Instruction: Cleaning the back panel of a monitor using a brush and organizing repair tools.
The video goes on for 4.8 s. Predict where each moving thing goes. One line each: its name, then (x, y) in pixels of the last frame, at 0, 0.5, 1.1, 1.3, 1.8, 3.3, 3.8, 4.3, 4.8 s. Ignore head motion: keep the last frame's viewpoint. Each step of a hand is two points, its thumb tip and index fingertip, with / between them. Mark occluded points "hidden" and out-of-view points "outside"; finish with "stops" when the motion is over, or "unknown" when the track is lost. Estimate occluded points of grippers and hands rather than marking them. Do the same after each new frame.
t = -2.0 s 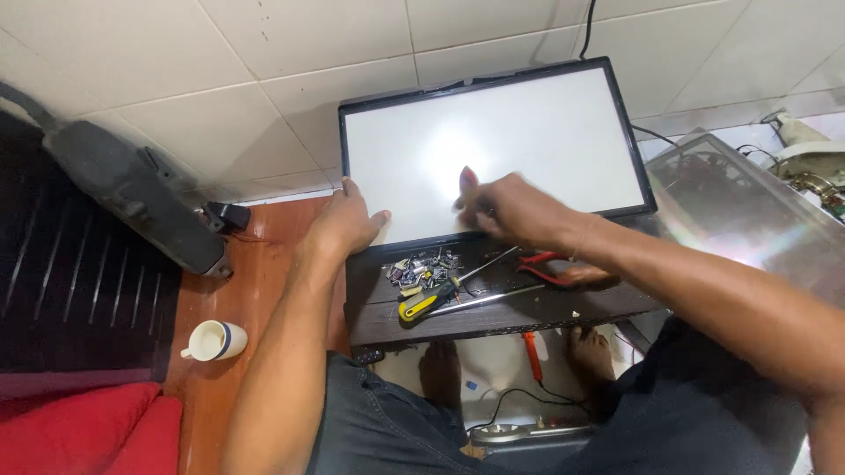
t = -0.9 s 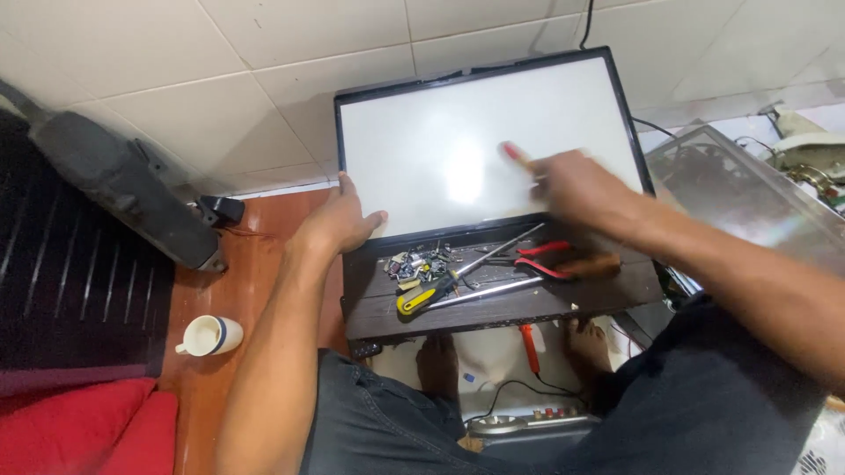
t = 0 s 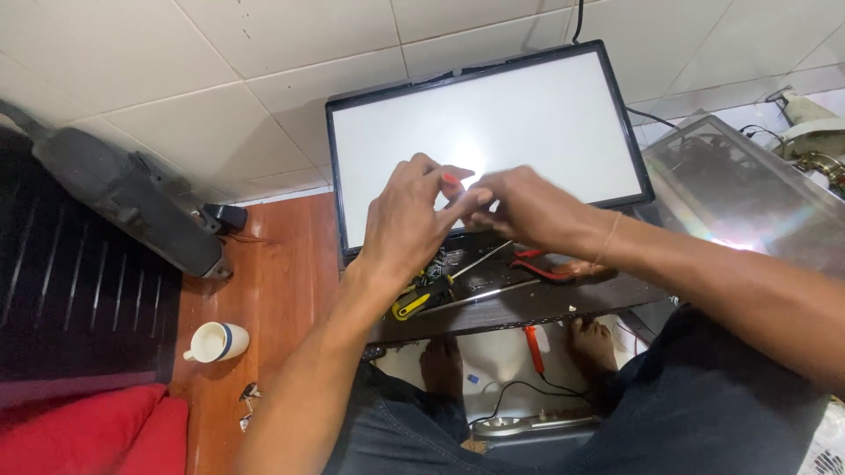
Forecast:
yellow paintbrush with red tip: (459, 194) (363, 141) (399, 123) (515, 145) (415, 175) (302, 222) (315, 237) (328, 233) (329, 234)
black-framed white monitor panel: (483, 148) (497, 151) (502, 147) (503, 145) (500, 147) (499, 148) (492, 150) stops
left hand: (483, 188)/(458, 187) (373, 131)/(371, 156) (419, 137)/(406, 127) (517, 164)/(513, 140) (420, 175)/(412, 166) (315, 194)/(307, 221) (336, 200)/(334, 216) (344, 200)/(335, 206) (344, 197)/(331, 201)
right hand: (469, 217)/(474, 208) (543, 223)/(538, 179) (530, 256)/(510, 206) (531, 251)/(515, 207) (532, 255)/(511, 210) (556, 140)/(548, 126) (623, 101)/(625, 98) (616, 66)/(615, 49) (609, 79)/(613, 57)

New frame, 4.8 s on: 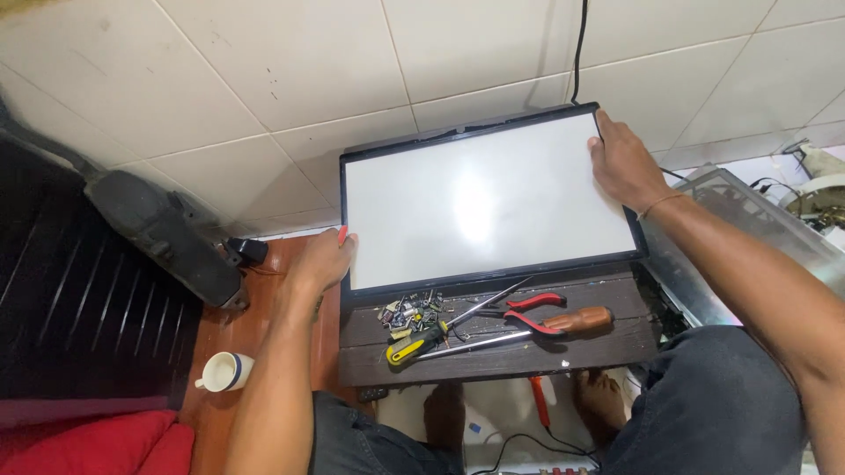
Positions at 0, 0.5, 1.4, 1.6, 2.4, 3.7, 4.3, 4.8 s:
yellow paintbrush with red tip: (331, 270) (330, 263) (302, 205) (318, 189) (328, 210) (511, 239) (553, 166) (492, 214)
left hand: (346, 237)/(336, 238) (349, 237)/(342, 245) (318, 180)/(311, 226) (324, 169)/(325, 191) (321, 189)/(323, 217) (511, 220)/(517, 240) (442, 221)/(421, 206) (368, 223)/(346, 220)
right hand: (595, 134)/(600, 113) (601, 158)/(611, 131) (609, 170)/(620, 139) (607, 171)/(619, 139) (608, 171)/(620, 138) (607, 168)/(618, 132) (563, 186)/(562, 176) (488, 236)/(499, 230)

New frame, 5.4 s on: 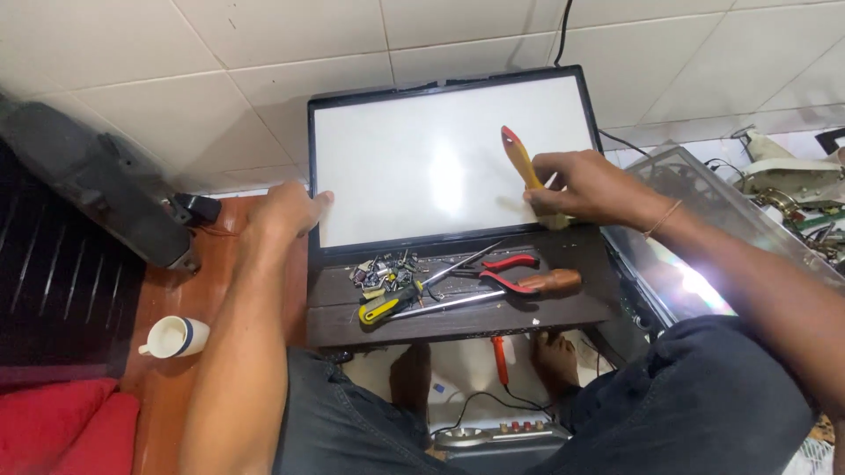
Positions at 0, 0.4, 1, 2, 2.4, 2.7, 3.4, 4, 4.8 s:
yellow paintbrush with red tip: (532, 178) (565, 170) (590, 103) (525, 84) (370, 135) (402, 112) (630, 95) (603, 139) (603, 143)
black-framed white monitor panel: (454, 164) (454, 157) (462, 158) (465, 158) (466, 152) (465, 155) (466, 165) stops
left hand: (323, 192)/(300, 202) (324, 196)/(302, 208) (327, 196)/(308, 205) (325, 196)/(313, 209) (323, 196)/(312, 211) (326, 197)/(312, 210) (338, 200)/(318, 209) (339, 192)/(306, 192) (339, 192)/(301, 187)
right hand: (535, 189)/(534, 177) (571, 184)/(567, 173) (585, 126)/(596, 118) (522, 97)/(513, 80) (388, 150)/(357, 122) (411, 128)/(391, 105) (635, 105)/(640, 106) (587, 142)/(597, 145) (592, 143)/(598, 147)

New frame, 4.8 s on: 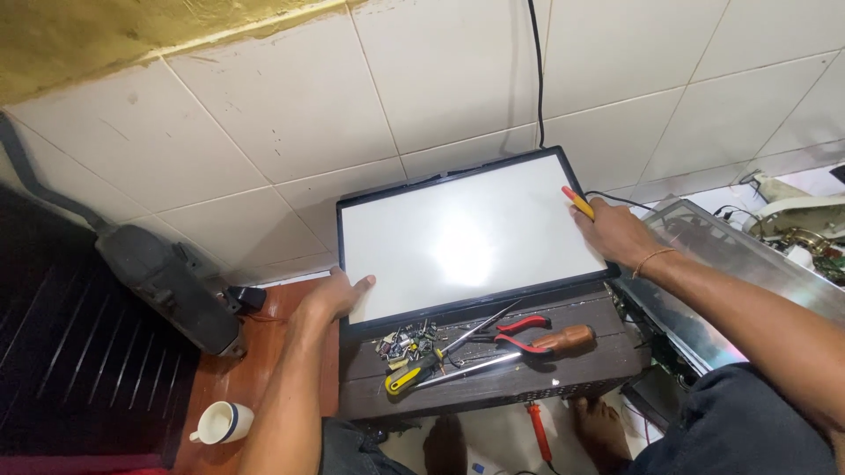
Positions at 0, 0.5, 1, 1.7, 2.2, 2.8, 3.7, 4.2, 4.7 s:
yellow paintbrush with red tip: (589, 211) (587, 206) (568, 210) (543, 203) (515, 217) (520, 218) (444, 281) (450, 243) (428, 256)
left hand: (364, 274)/(333, 273) (363, 276)/(335, 274) (430, 297)/(405, 274) (396, 294)/(376, 298) (371, 282)/(350, 286) (356, 285)/(340, 292) (354, 290)/(345, 292) (349, 291)/(344, 291) (339, 294)/(341, 286)
right hand: (578, 212)/(586, 214) (579, 211)/(591, 210) (577, 222)/(584, 203) (532, 213)/(552, 210) (497, 225)/(510, 220) (501, 230)/(495, 219) (427, 292)/(422, 288) (439, 252)/(424, 237) (415, 263)/(401, 258)

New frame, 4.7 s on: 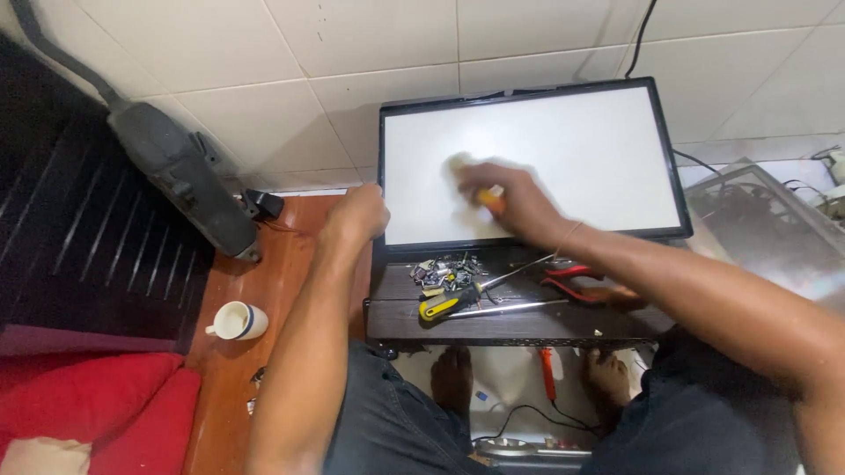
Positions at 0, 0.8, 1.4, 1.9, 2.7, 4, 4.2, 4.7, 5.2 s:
yellow paintbrush with red tip: (478, 187) (543, 218) (556, 247) (557, 272) stops
black-framed white monitor panel: (527, 168) (524, 177) (516, 174) (515, 172) (521, 175) (521, 176) (522, 175) (522, 180) (521, 185)
left hand: (372, 214)/(373, 206) (382, 216)/(373, 206) (398, 214)/(370, 202) (403, 213)/(374, 210) (376, 198)/(362, 202) (364, 200)/(366, 200) (365, 196)/(367, 201) (383, 204)/(373, 202) (380, 201)/(366, 193)
right hand: (469, 192)/(455, 183) (531, 214)/(545, 220) (589, 240)/(572, 227) (618, 254)/(604, 248) (675, 179)/(676, 182) (676, 180)/(668, 193) (676, 182)/(671, 193) (665, 182)/(665, 183) (659, 188)/(664, 182)

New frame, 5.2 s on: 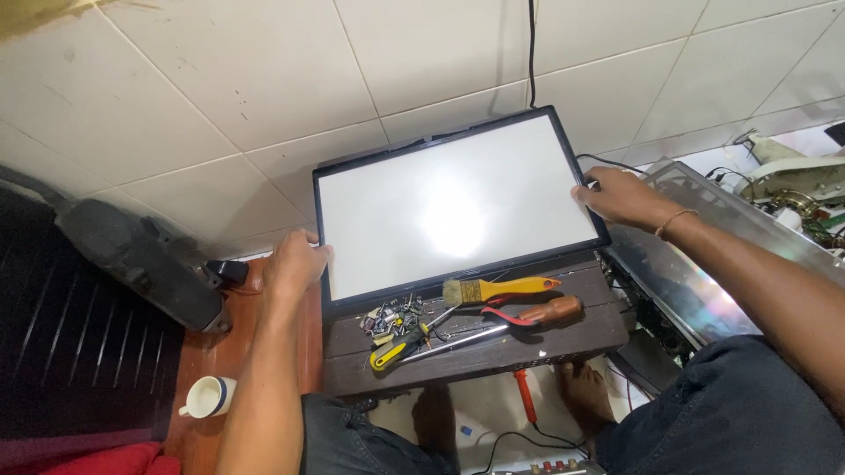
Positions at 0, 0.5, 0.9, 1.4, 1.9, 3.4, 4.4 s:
left hand: (323, 249)/(311, 243) (326, 248)/(317, 247) (320, 245)/(315, 245) (323, 245)/(314, 240) (324, 246)/(317, 243) (349, 260)/(317, 239) (350, 244)/(315, 246)
right hand: (577, 190)/(584, 183) (571, 193)/(583, 191) (569, 195)/(585, 177) (570, 195)/(585, 177) (568, 195)/(584, 178) (578, 243)/(572, 173) (552, 252)/(525, 226)

